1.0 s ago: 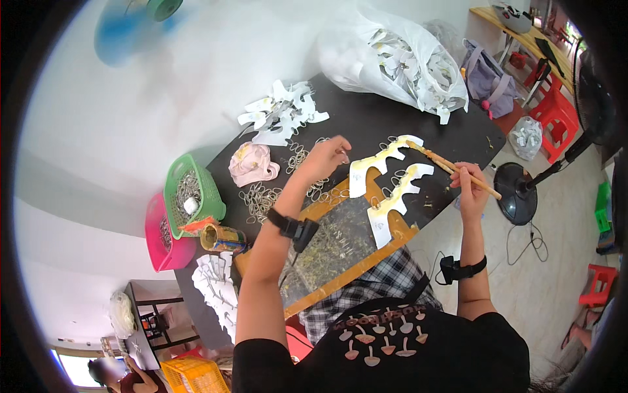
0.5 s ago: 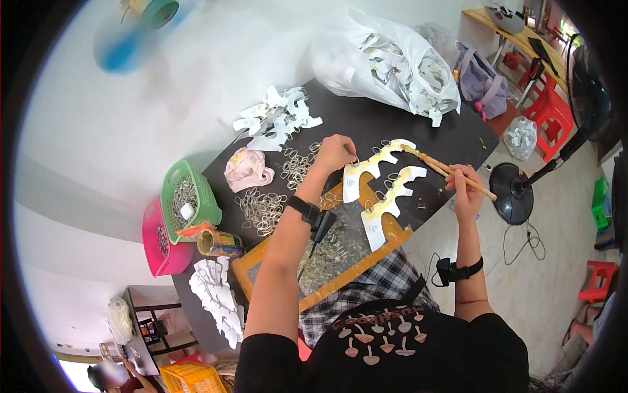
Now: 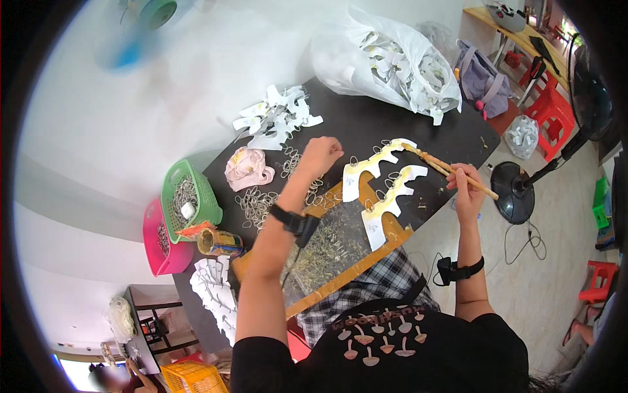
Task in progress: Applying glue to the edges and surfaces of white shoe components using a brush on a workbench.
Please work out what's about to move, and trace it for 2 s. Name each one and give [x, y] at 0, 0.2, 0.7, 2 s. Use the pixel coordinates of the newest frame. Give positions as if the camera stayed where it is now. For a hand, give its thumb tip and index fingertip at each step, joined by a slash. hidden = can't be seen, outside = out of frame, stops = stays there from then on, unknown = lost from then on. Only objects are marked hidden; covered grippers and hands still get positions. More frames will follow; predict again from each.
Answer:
long wooden glue brush: [456, 173] [457, 173] [454, 173] [498, 154]
left hand: [340, 156]/[337, 152] [305, 190]/[301, 186] [298, 192]/[296, 188] [397, 169]/[400, 166]

